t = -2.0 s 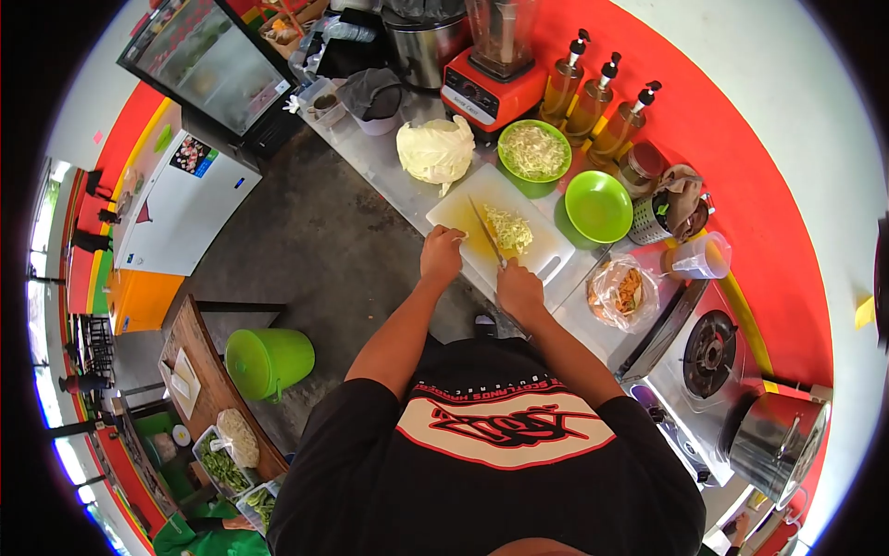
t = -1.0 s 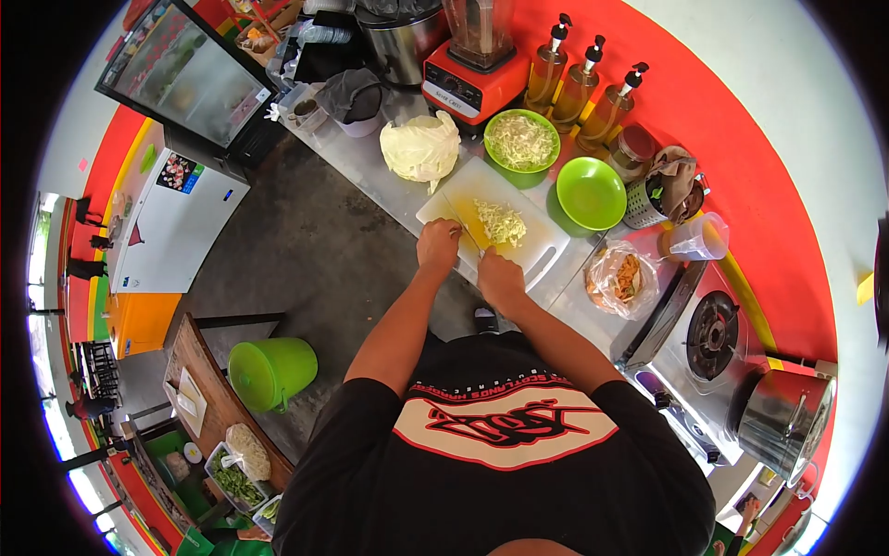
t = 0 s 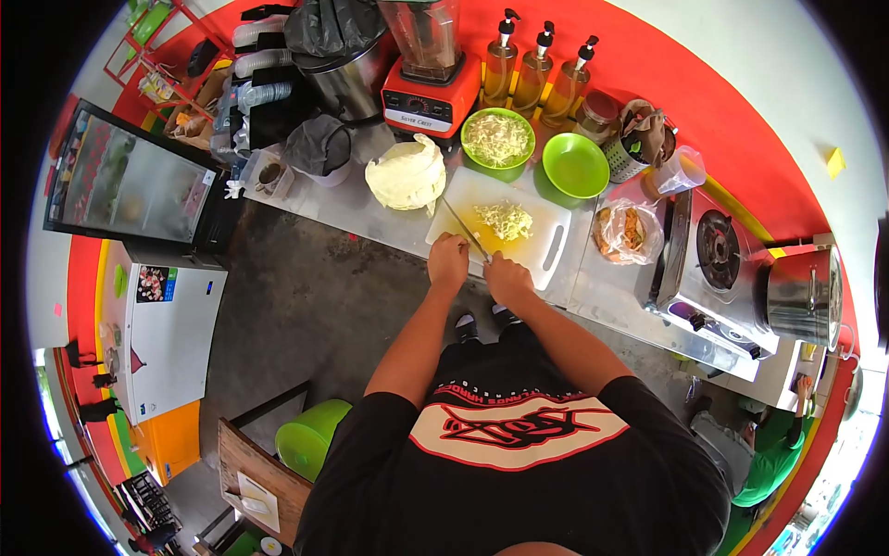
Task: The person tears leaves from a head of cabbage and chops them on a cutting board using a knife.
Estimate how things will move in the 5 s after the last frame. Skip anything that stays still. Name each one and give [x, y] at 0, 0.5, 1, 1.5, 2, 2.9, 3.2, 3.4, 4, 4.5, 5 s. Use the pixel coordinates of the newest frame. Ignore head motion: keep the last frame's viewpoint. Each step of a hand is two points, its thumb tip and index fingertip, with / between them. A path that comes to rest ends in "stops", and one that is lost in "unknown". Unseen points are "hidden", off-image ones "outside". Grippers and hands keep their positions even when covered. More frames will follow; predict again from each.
right hand: [483, 266]/[498, 265] [487, 269]/[503, 270] [479, 263]/[494, 262] [476, 268]/[490, 269] [475, 268]/[491, 268] [487, 283]/[502, 283] [474, 269]/[488, 271] stops

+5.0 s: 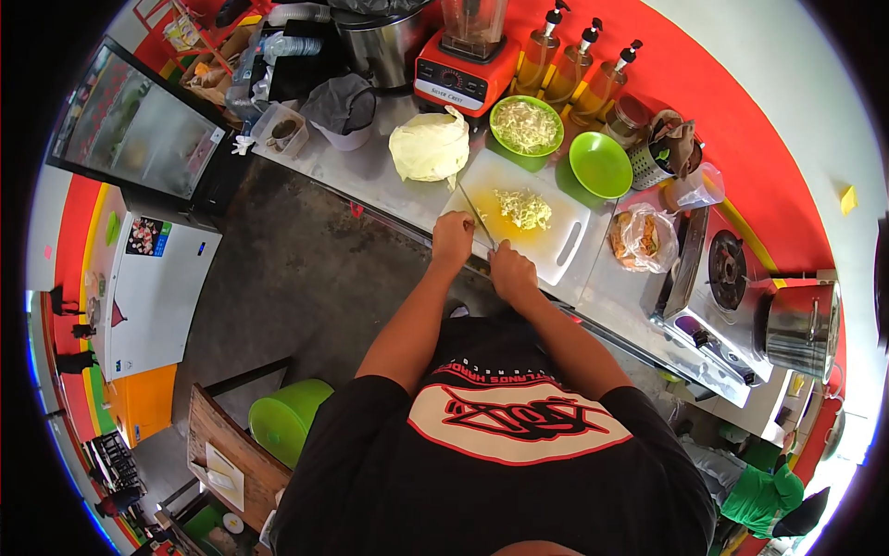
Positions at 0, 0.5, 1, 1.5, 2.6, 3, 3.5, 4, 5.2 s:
kitchen knife: [481, 221] [481, 221] [480, 223] [480, 221] [479, 220] [478, 221] [479, 228] [518, 228] [484, 221]
right hand: [491, 256]/[505, 259] [491, 252]/[506, 253] [490, 257]/[506, 259] [491, 255]/[507, 256] [489, 252]/[505, 253] [489, 254]/[505, 254] [492, 262]/[507, 264] [524, 259]/[537, 263] [492, 251]/[507, 254]

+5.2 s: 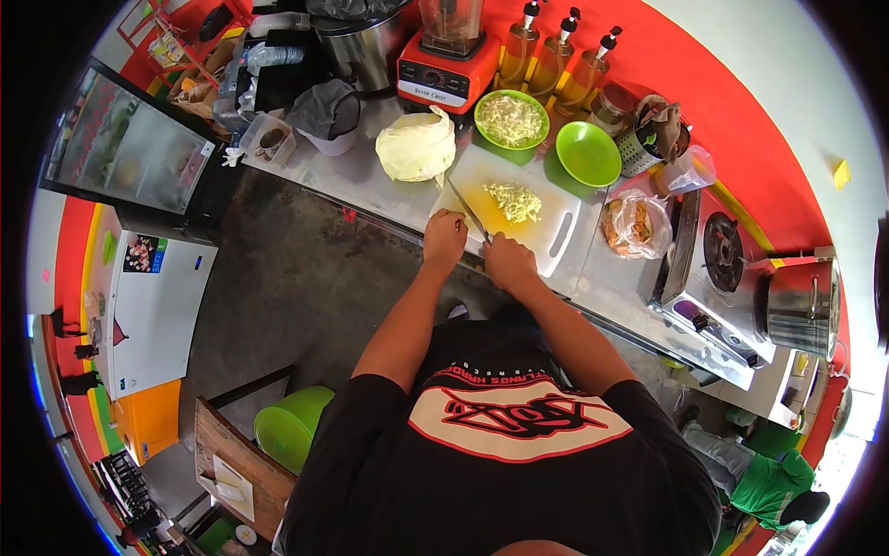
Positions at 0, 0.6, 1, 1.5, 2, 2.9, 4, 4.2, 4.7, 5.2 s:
kitchen knife: [474, 217] [469, 219] [468, 219] [484, 222] [518, 223] [518, 194] [508, 174] [515, 197] [509, 231] [512, 243]
large cabbage leaf: [415, 146] [415, 146] [415, 146] [415, 146] [415, 146] [416, 140] [470, 202] [466, 219] [465, 227] [469, 228]
left hand: [461, 221]/[463, 217] [461, 220]/[461, 220] [461, 221]/[459, 219] [456, 220]/[453, 216] [457, 237]/[457, 223] [440, 166]/[432, 136] [471, 193]/[455, 180] [476, 221]/[453, 213] [483, 229]/[471, 243] [482, 230]/[454, 213]
right hand: [483, 246]/[499, 248] [477, 249]/[492, 253] [477, 254]/[493, 256] [494, 253]/[508, 254] [530, 251]/[540, 253] [537, 227]/[543, 235] [517, 206]/[515, 219] [526, 228]/[528, 237] [526, 257]/[536, 255] [531, 271]/[543, 271]

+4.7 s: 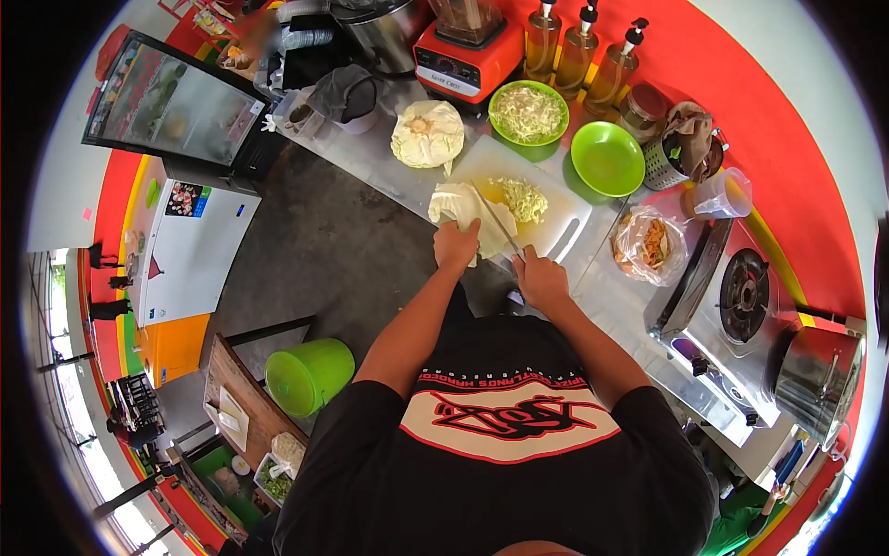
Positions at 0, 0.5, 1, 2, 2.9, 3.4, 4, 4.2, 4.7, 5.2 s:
kitchen knife: [503, 229] [506, 241] [499, 240] [525, 265] [479, 180] [520, 194] [520, 235] [526, 234] [503, 218] [505, 220]
large cabbage leaf: [469, 217] [469, 220] [464, 213] [465, 216] [432, 137] stops
small piece of cabbage leaf: hidden hidden hidden [504, 216] [504, 216] [514, 226] [485, 218] [479, 195] [475, 196] [486, 199]
left hand: [479, 223]/[468, 235] [476, 225]/[448, 205] [477, 227]/[462, 194] [467, 221]/[450, 186] [438, 150]/[432, 108] [495, 231]/[502, 210] [488, 224]/[486, 217] [465, 196]/[461, 195] [467, 204]/[458, 188] [480, 214]/[485, 205]
right hand: [514, 258]/[529, 258] [520, 274]/[535, 275] [508, 267]/[522, 272] [542, 295]/[558, 295] [485, 205]/[498, 211] [526, 227]/[530, 237] [536, 266]/[543, 269] [541, 259]/[551, 262] [514, 246]/[526, 248] [509, 246]/[524, 247]

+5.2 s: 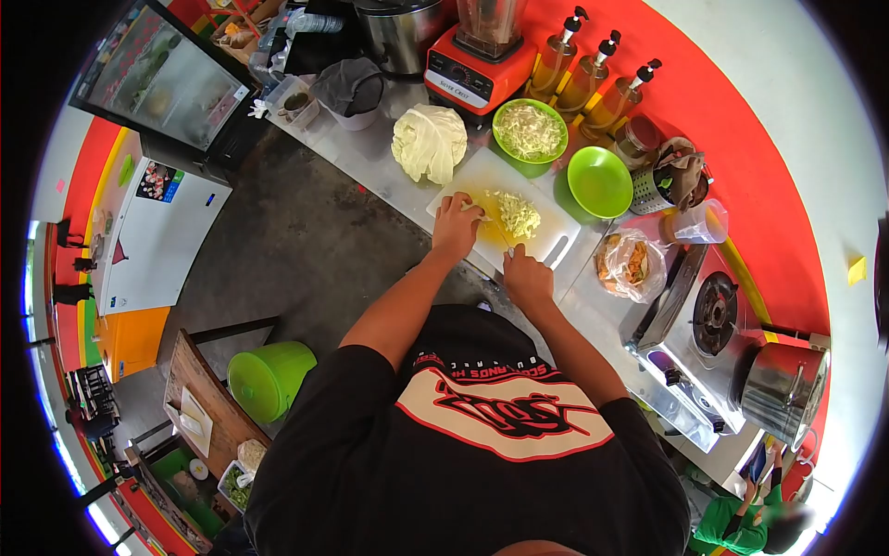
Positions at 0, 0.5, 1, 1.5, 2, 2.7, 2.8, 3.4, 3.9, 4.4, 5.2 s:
kitchen knife: [501, 232] [497, 236] [499, 238] [489, 228] [484, 222] [478, 213] stops
right hand: [504, 258]/[517, 260] [502, 262]/[516, 262] [503, 263]/[517, 265] [495, 254]/[508, 258] [489, 246]/[502, 250] [484, 243]/[498, 248] stops

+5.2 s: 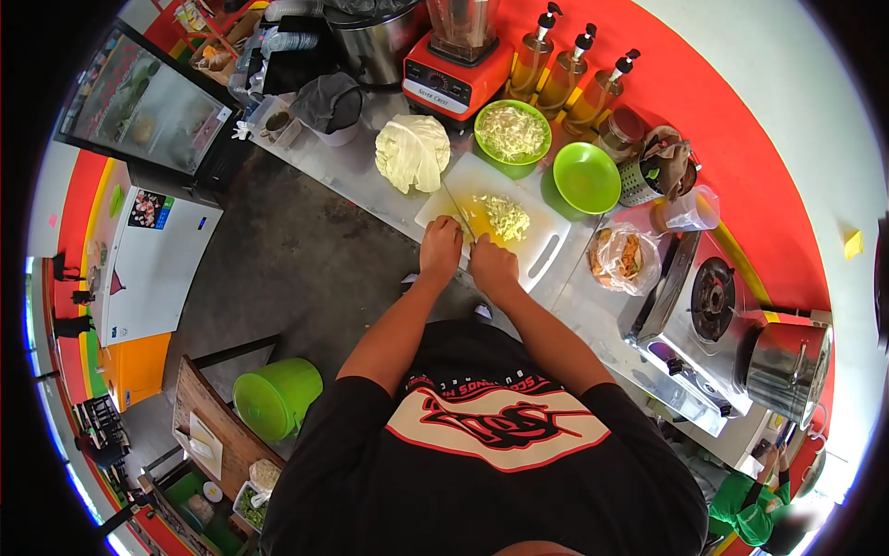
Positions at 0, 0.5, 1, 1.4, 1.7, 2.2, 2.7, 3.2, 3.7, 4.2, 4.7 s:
kitchen knife: [463, 218] [464, 224] [462, 222] [461, 222] [465, 230] [465, 224] [490, 229] [501, 235] [497, 245] [491, 233] [494, 222]
left hand: [459, 234]/[459, 230] [459, 235]/[459, 230] [458, 237]/[458, 232] [460, 239]/[460, 235] [460, 238]/[460, 234] [461, 238]/[458, 231] [459, 233]/[464, 222] [477, 237]/[485, 226] [481, 237]/[480, 235] [478, 234]/[477, 233] [476, 236]/[478, 228]
right hand: [471, 248]/[485, 252] [474, 253]/[487, 256] [471, 253]/[485, 257] [471, 251]/[484, 256] [475, 262]/[488, 267] [473, 253]/[487, 255] [501, 261]/[515, 261] [514, 265]/[527, 266] [506, 273]/[520, 274] [500, 266]/[512, 270] [502, 254]/[515, 257]

